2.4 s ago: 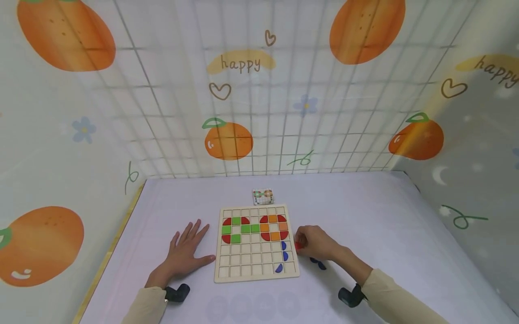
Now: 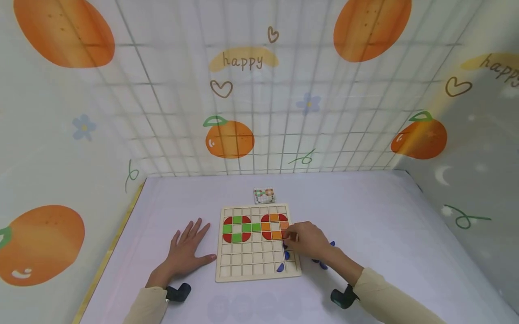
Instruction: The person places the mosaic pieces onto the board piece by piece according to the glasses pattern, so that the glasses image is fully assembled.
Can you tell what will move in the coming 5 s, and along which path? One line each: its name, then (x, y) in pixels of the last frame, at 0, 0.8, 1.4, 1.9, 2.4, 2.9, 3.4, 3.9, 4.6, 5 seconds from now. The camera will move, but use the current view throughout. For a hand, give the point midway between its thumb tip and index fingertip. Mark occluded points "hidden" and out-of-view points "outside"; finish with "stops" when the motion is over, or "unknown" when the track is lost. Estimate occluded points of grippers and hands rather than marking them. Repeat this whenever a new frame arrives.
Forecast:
blue semicircle mosaic piece: (315, 260) (313, 261) (311, 262) (302, 242) (237, 242) (224, 246) stops
right hand: (283, 241) (313, 263) (307, 264) (295, 245) (235, 240) (219, 249) (225, 254) (222, 251) (221, 250) (225, 250)

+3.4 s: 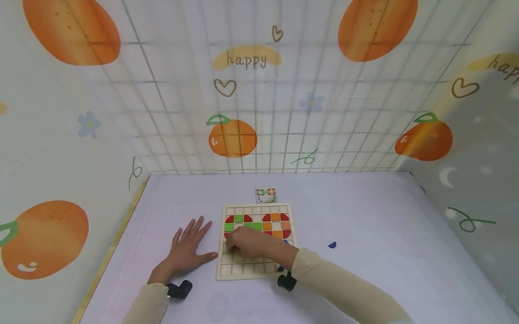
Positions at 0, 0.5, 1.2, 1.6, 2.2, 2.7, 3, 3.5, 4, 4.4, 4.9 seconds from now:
blue semicircle mosaic piece: (332, 245) (332, 245) (332, 245) (332, 245) (332, 245) (332, 245) (332, 245) (322, 244) (313, 238) (267, 235) (230, 257)
right hand: (227, 253) (224, 250) (222, 248) (226, 248) (232, 246) (308, 238) (328, 243) (320, 245) (307, 239) (265, 238) (226, 253)

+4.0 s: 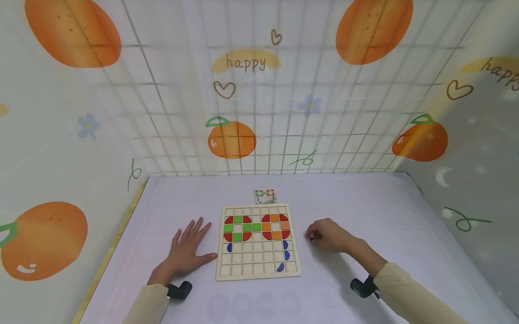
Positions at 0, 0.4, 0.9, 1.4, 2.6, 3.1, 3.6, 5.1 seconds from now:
blue semicircle mosaic piece: (311, 238) (267, 236) (229, 257) stops
blue semicircle mosaic piece: (376, 289) (376, 289) (376, 289) (376, 289) hidden hidden hidden (355, 280)
right hand: (306, 239) (264, 239) (225, 253) (224, 255) (223, 256) (222, 258) (247, 249) (354, 282)

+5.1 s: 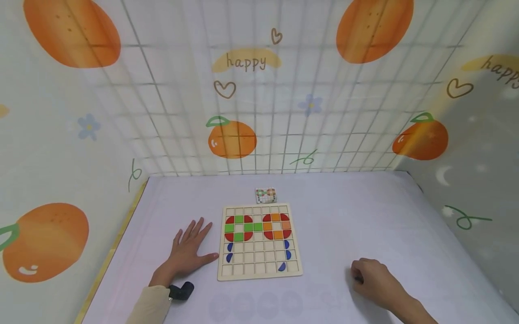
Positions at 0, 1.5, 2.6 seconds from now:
blue semicircle mosaic piece: (357, 279) (235, 264) (235, 267)
right hand: (356, 281) (232, 261) (230, 267)

